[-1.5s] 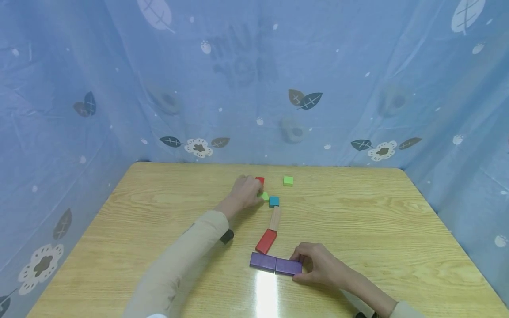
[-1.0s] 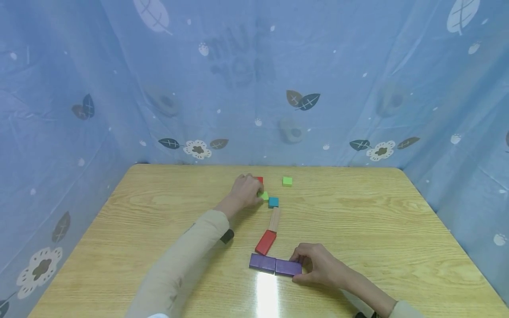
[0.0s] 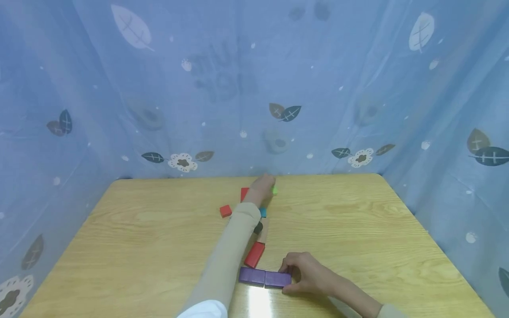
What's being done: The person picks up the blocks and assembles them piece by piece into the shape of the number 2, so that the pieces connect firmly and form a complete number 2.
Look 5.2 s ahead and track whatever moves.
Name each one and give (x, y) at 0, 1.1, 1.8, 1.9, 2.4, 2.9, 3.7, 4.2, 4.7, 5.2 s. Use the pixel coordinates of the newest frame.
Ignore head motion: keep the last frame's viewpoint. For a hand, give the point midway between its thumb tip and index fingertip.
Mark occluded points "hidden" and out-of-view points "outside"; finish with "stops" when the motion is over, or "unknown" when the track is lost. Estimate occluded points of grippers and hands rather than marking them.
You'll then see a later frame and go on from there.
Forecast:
small green square block: (274, 190) (227, 192) (240, 208) stops
small red square block: (226, 211) (226, 211) (226, 211) (226, 211) (226, 211) (226, 211) (223, 208) (209, 204) (201, 205) (202, 206)
left hand: (273, 193) (230, 192) (243, 209) (243, 209) (243, 209) (230, 194) (227, 209) (212, 205) (204, 206) (202, 201)

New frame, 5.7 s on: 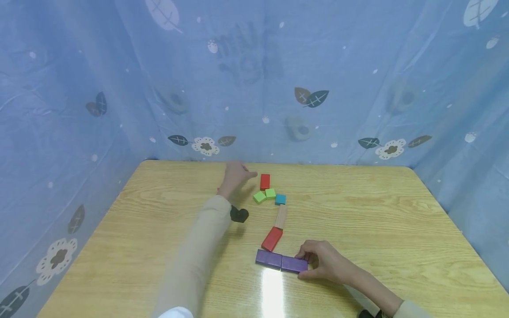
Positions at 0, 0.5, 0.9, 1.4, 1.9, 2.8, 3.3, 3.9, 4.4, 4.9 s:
long red rectangular block: (265, 181) (267, 180) (267, 178) (253, 175) (238, 185) (245, 207) stops
left hand: (252, 178) (269, 184) (264, 184) (252, 182) (236, 191) (242, 214) (246, 212) (240, 197) (221, 195) (224, 190)

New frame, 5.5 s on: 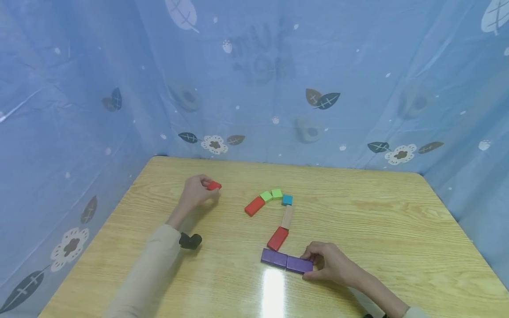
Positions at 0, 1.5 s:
small red square block: (214, 185) (249, 221)
left hand: (217, 189) (251, 225)

